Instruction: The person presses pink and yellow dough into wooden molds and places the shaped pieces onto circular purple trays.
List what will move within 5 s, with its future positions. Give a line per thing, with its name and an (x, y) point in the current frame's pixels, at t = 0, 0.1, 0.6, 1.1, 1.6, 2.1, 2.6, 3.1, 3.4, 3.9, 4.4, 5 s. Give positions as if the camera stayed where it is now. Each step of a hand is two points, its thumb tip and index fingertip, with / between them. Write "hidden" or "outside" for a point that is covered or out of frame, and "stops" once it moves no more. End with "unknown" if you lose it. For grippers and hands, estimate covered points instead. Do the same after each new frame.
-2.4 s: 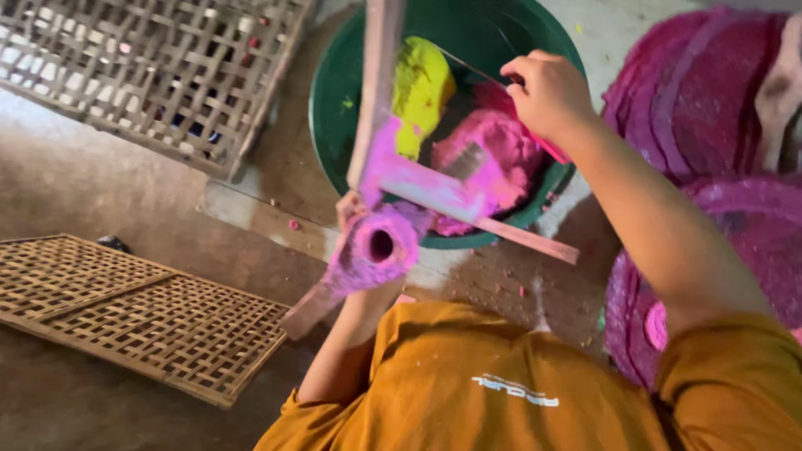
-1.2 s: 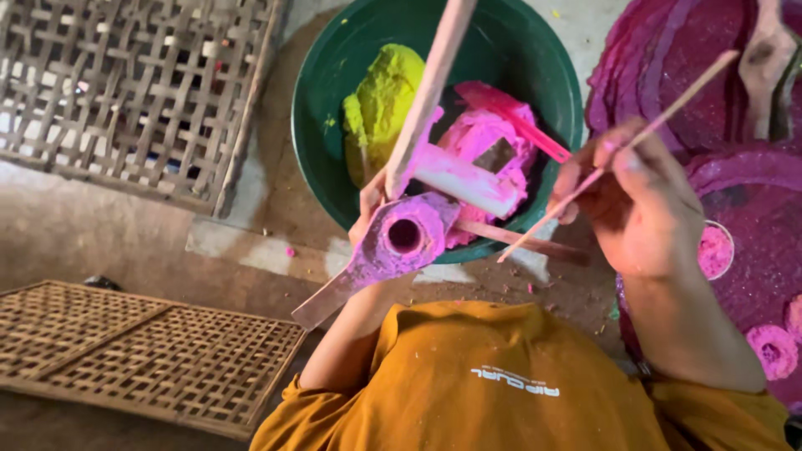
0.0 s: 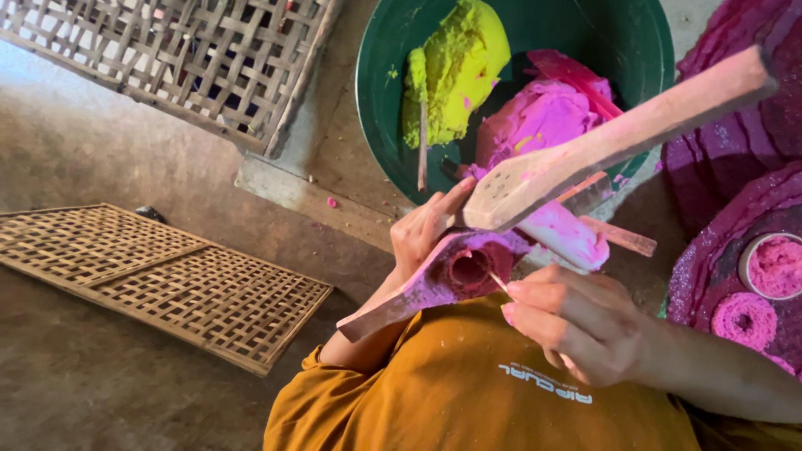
thin bamboo stick: (501, 284) (499, 281) (495, 275) (493, 275) (477, 278) (486, 262) (483, 262) (526, 342) (483, 274) (483, 266) (477, 274) (538, 318)
right hand: (527, 306)/(518, 304) (530, 309)/(519, 302) (526, 301)/(513, 294) (523, 310)/(505, 292) (503, 310)/(479, 290) (519, 295)/(502, 281) (514, 291)/(500, 279) (508, 314)/(491, 293) (506, 305)/(507, 295) (505, 291)/(503, 286) (503, 312)/(495, 300) (505, 283)/(500, 274)

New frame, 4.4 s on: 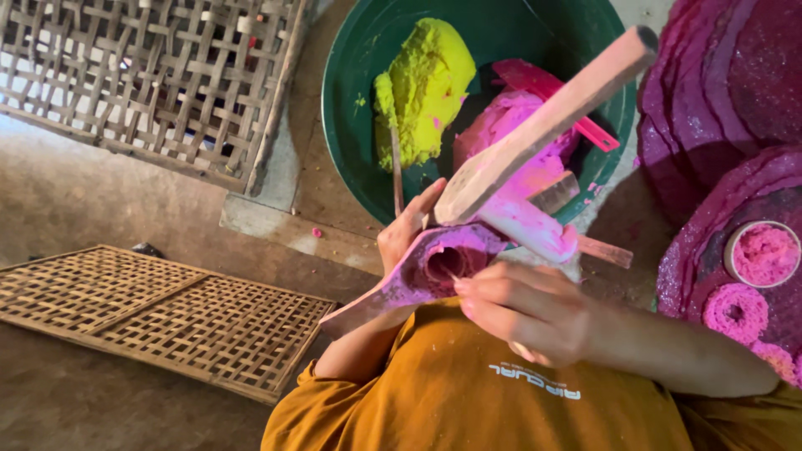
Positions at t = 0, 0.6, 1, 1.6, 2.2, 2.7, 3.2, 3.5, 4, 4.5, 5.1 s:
wooden dough press with brass tube: (461, 223) (465, 215) (467, 212) (467, 217) (465, 217) (470, 220) (397, 154) (357, 122) (532, 151) (342, 205) (404, 214)
thin bamboo stick: (455, 278) (517, 316) (473, 253) (522, 320) (468, 260) (463, 269) (714, 184) (675, 199) (597, 221) (581, 209) (569, 200)
white plastic ring: (762, 254) (762, 254) (762, 254) (762, 254) (762, 254) (762, 254) (762, 254) (762, 254) (762, 254) (762, 254) outside
small pink dough piece: (764, 256) (764, 256) (764, 256) (764, 256) (764, 256) (764, 256) (764, 256) (764, 256) (764, 256) (764, 256) (773, 223)
left hand: (450, 221)/(437, 179) (456, 223)/(442, 180) (461, 223)/(441, 175) (462, 226)/(445, 180) (460, 225)/(439, 175) (454, 221)/(442, 174) (427, 186)/(417, 154) (399, 195)/(405, 168) (517, 243)/(555, 183) (404, 232)/(373, 203) (447, 246)/(444, 216)
right hand: (485, 313)/(473, 302) (485, 284)/(475, 277) (506, 273)/(494, 272) (483, 278)/(480, 275) (497, 280)/(491, 282) (486, 319)/(477, 292) (728, 282)/(730, 270) (732, 221)/(704, 197) (640, 243)/(620, 207) (589, 158)/(579, 136) (717, 229)/outside

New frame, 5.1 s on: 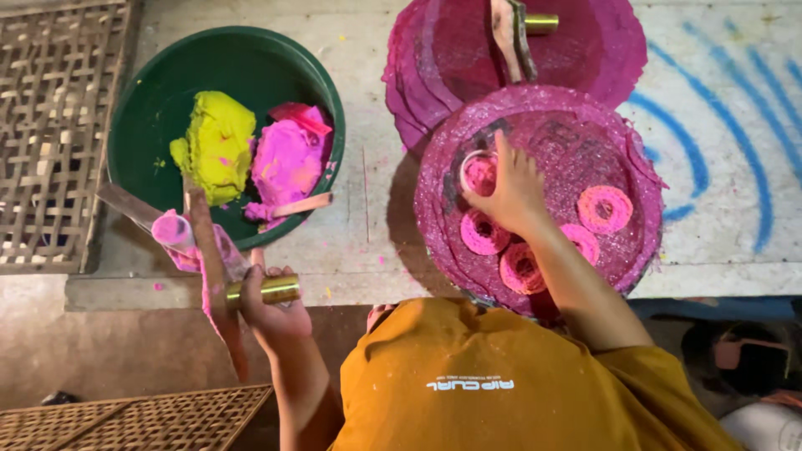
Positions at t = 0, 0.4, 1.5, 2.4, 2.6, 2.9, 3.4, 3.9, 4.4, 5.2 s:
wooden dough press with brass tube: (203, 257) (244, 244) (116, 230) (163, 147) (168, 147) (178, 159) (175, 175) (162, 203) (236, 207) (161, 186)
flat wooden spatula: (294, 207) (294, 207) (320, 215) (308, 200) (322, 207) (324, 199) (353, 161) (335, 171) (335, 203) (213, 172)
white plastic ring: (484, 175) (592, 155) stops
small pink dough piece: (481, 175) (472, 169) (113, 267) (169, 186) (190, 207) (195, 195) hidden hidden hidden hidden
large pink dough lump: (288, 164) (288, 164) (288, 164) (212, 229) (208, 229) (163, 278) outside stops
left hand: (252, 274)/(254, 253) (302, 266)/(288, 257) (166, 232)/(108, 215) (202, 166)/(137, 133) (211, 165)/(143, 133) (228, 177)/(142, 142) (207, 251)/(204, 204) (202, 215)/(155, 201) (270, 241)/(220, 183) (215, 201)/(128, 171)
right hand: (462, 195)/(503, 135) (461, 192)/(482, 134) (347, 223)/(332, 210) (324, 222)/(299, 191) (345, 222)/(324, 194) (342, 215)/(321, 187) (387, 190)/(372, 162) (363, 191)/(343, 159) (295, 246)/(281, 234) (277, 205)/(227, 175)

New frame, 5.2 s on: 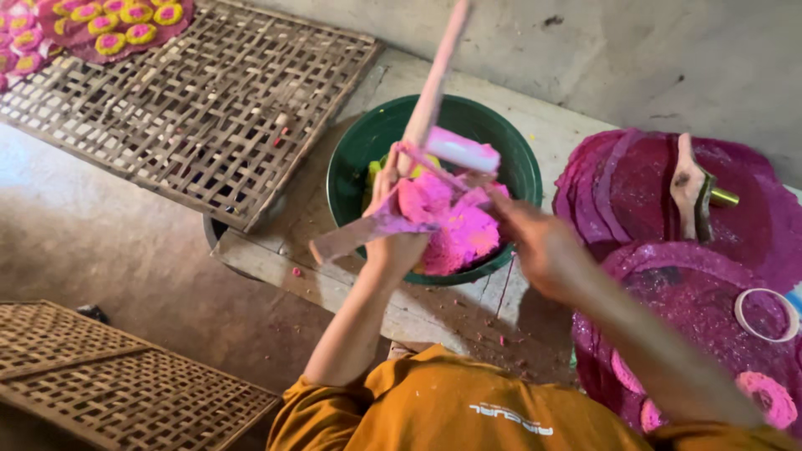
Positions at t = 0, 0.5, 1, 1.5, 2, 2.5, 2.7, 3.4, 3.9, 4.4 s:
wooden dough press with brass tube: (411, 175) (413, 162) (438, 191) (428, 202) (427, 200) (379, 182) (393, 165) (388, 180) (387, 176) (589, 264)
flat wooden spatula: (461, 184) (468, 215) (550, 206) (566, 220) (567, 229) (465, 197) (438, 228) (518, 164) (481, 184) (444, 247)
left hand: (434, 205)/(404, 154) (440, 189)/(421, 152) (449, 227)/(436, 175) (433, 233)/(424, 183) (428, 239)/(433, 207) (411, 205)/(375, 161) (416, 192)/(381, 148) (376, 234)/(383, 205) (381, 231)/(388, 203) (525, 324)/(545, 307)
right hand: (507, 231)/(490, 191) (487, 244)/(481, 216) (501, 236)/(496, 226) (496, 245)/(495, 235) (502, 247)/(501, 236) (502, 233)/(486, 197) (458, 255)/(450, 223) (543, 189)/(534, 158) (507, 205)/(494, 180) (629, 283)/(584, 210)

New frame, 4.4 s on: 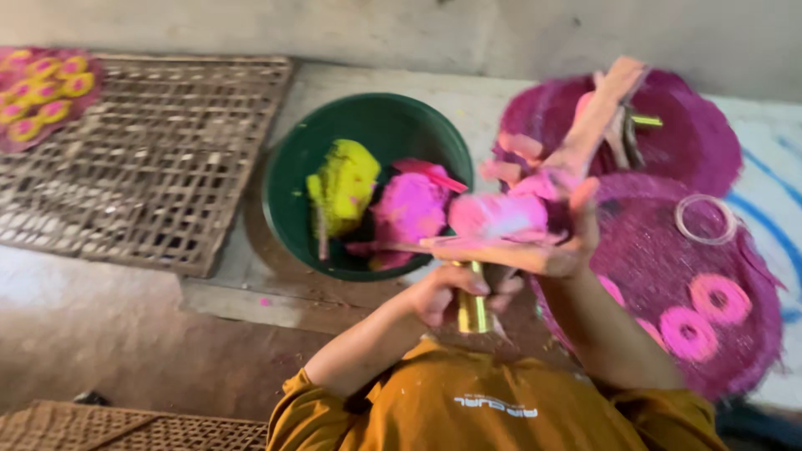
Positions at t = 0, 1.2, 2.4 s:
wooden dough press with brass tube: (520, 219) outside (638, 259)
white plastic ring: (706, 219) (680, 216) (611, 213)
left hand: (481, 292)/(500, 270) (669, 215)/(644, 197) (575, 198)/(632, 155)
right hand: (548, 232)/(494, 169) outside (721, 297)/(628, 314)

